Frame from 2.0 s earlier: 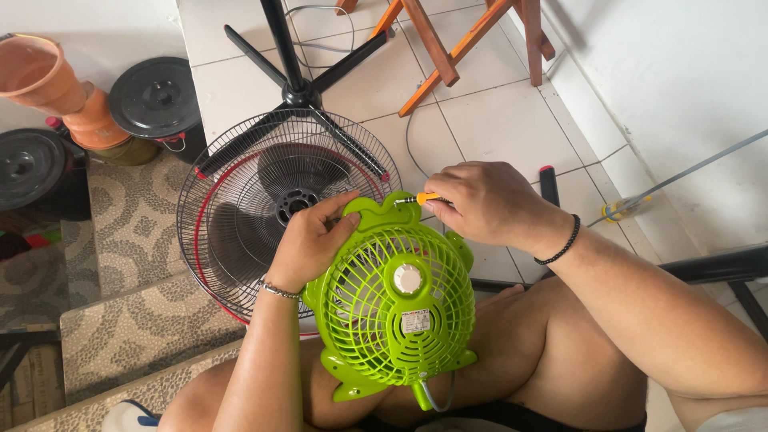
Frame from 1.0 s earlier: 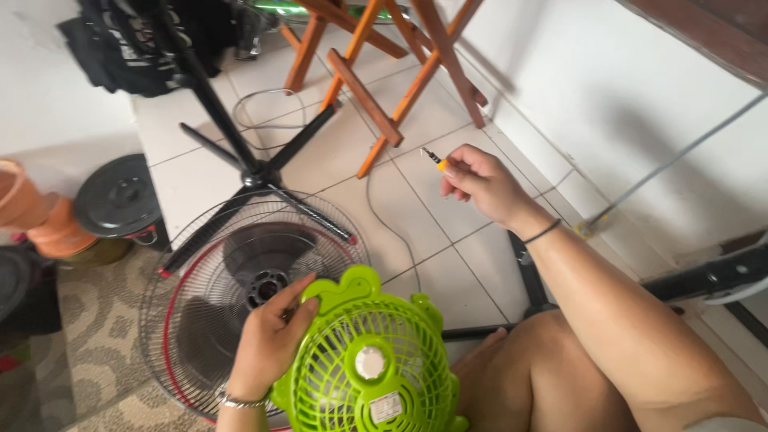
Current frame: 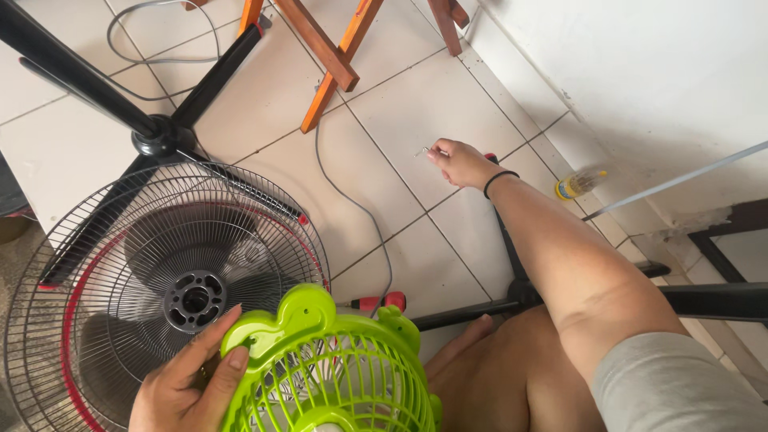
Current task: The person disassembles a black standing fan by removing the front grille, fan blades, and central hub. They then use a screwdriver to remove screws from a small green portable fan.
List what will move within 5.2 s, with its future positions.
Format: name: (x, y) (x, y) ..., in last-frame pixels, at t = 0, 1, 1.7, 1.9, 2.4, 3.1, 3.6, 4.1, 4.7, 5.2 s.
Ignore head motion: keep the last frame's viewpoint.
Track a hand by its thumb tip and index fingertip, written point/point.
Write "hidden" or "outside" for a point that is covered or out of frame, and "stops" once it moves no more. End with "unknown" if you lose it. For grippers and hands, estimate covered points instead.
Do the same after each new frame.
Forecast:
small green frog-shaped fan: (324, 386) (327, 383) (321, 393) (322, 403) (321, 426) (320, 419) stops
orange and black screwdriver: (434, 152) hidden (428, 142) (387, 185) (409, 284) (420, 306) (425, 341) (399, 343) (396, 342) (390, 351)
left hand: (240, 353)/(235, 313) (244, 353)/(235, 313) (252, 350)/(242, 304) (255, 350)/(249, 307) (225, 361)/(218, 323) (236, 352)/(232, 320) (240, 353)/(234, 319) stops
right hand: (431, 155)/(434, 162) (425, 152)/(430, 155) (425, 151)/(419, 145) (379, 199)/(373, 194) (405, 311)/(380, 284) (429, 310)/(424, 275) (434, 344)/(437, 323) (411, 345)/(414, 335) (406, 342)/(407, 337) (400, 356)/(396, 353)

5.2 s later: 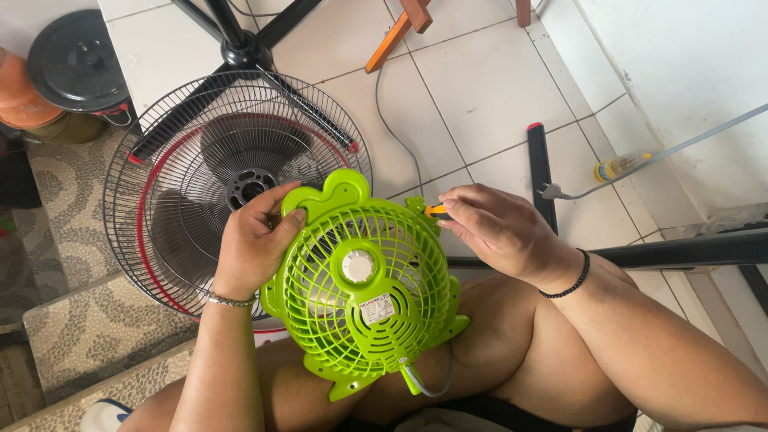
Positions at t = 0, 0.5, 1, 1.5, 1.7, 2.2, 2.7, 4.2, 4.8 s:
small green frog-shaped fan: (359, 286) (360, 287) (360, 287) (360, 294) (361, 294) (349, 232) (368, 228) (376, 216) (368, 210)
orange and black screwdriver: (437, 210) (438, 212) (432, 212) (428, 213) (424, 215) (380, 138) (389, 121) (381, 105) (381, 119)
left hand: (303, 213)/(301, 186) (304, 216)/(303, 189) (304, 216)/(302, 190) (305, 226)/(310, 205) (309, 227)/(313, 216) (266, 191)/(268, 181) (279, 199)/(277, 185) (282, 211)/(278, 200) (287, 213)/(276, 201)
right hand: (442, 225)/(446, 202) (440, 221)/(442, 194) (438, 219)/(435, 201) (439, 219)/(435, 199) (436, 223)/(429, 203) (401, 147)/(395, 125) (405, 125)/(407, 102) (405, 108)/(395, 79) (392, 126)/(391, 111)

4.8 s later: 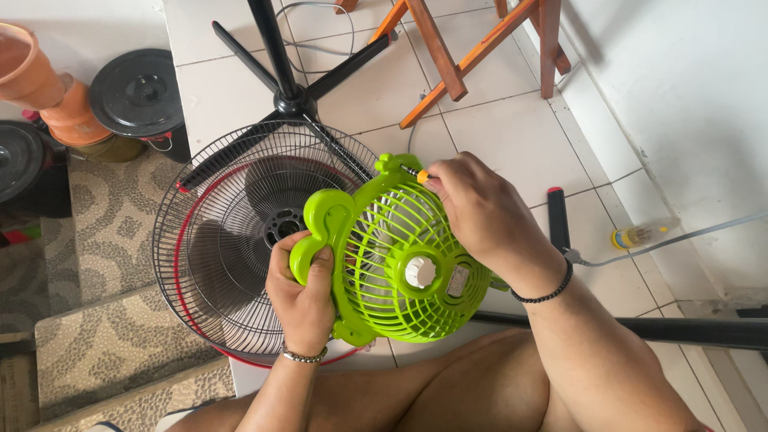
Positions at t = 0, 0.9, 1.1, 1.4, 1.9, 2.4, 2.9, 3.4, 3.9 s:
small green frog-shaped fan: (398, 256) (403, 267) (401, 266) (400, 264) (401, 273) (415, 286) stops
orange and black screwdriver: (424, 176) (438, 190) (445, 189) (443, 189) (447, 183) (441, 176) (443, 179) (451, 168) (450, 165)
left hand: (324, 252)/(315, 240) (339, 253)/(329, 239) (340, 254)/(328, 240) (340, 253)/(326, 239) (331, 251)/(324, 236) stops
right hand: (433, 183)/(433, 171) (443, 189)/(459, 201) (453, 198)/(461, 187) (445, 188)/(460, 196) (433, 188)/(448, 168) (438, 183)/(440, 148) (446, 189)/(449, 157) (453, 169)/(458, 143) (460, 167)/(464, 139)

